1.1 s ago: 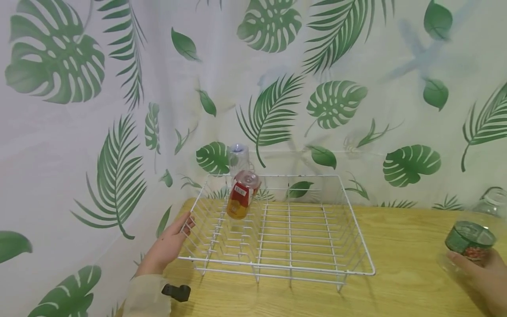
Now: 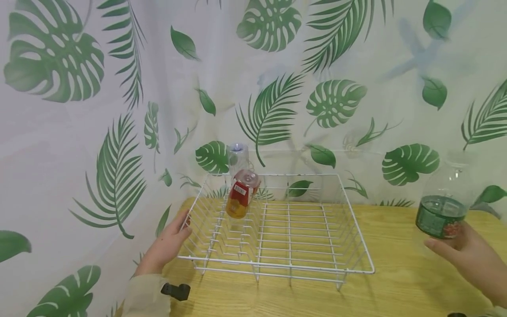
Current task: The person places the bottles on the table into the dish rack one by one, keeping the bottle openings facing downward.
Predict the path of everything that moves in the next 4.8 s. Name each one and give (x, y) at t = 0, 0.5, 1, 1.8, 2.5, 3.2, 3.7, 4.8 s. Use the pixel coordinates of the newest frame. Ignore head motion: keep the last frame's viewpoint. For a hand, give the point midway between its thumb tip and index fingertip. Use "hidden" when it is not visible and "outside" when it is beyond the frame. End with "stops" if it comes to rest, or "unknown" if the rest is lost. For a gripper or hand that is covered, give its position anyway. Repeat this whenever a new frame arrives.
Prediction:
clear plastic bottle with green label: (441, 216) (400, 220) (358, 253) (316, 297) (312, 302) (302, 287) (304, 266) (331, 300)
left hand: (203, 211) (204, 202) (248, 217) (308, 278) (314, 287) (305, 279) (307, 260) (334, 287)
right hand: (421, 217) (398, 224) (366, 252) (330, 289) (323, 291) (335, 271) (362, 246) (347, 271)

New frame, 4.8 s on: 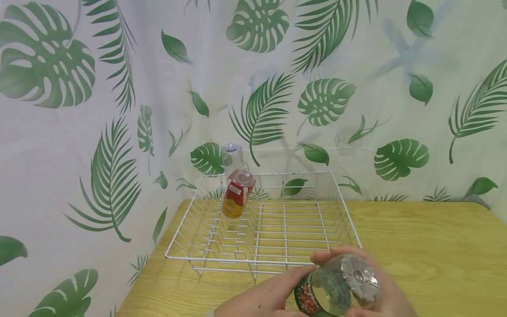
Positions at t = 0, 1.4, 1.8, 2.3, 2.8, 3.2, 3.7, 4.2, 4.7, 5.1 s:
clear plastic bottle with green label: (323, 292) (334, 283) (335, 280) (337, 279) (336, 276) (329, 237) (278, 202) (248, 199) (233, 210) (230, 214)
left hand: (327, 280) (224, 206) (206, 208) (198, 212) stops
right hand: (338, 264) (345, 251) (346, 250) (348, 248) (349, 245) (347, 210) (294, 176) (262, 173) (241, 182) (236, 185)

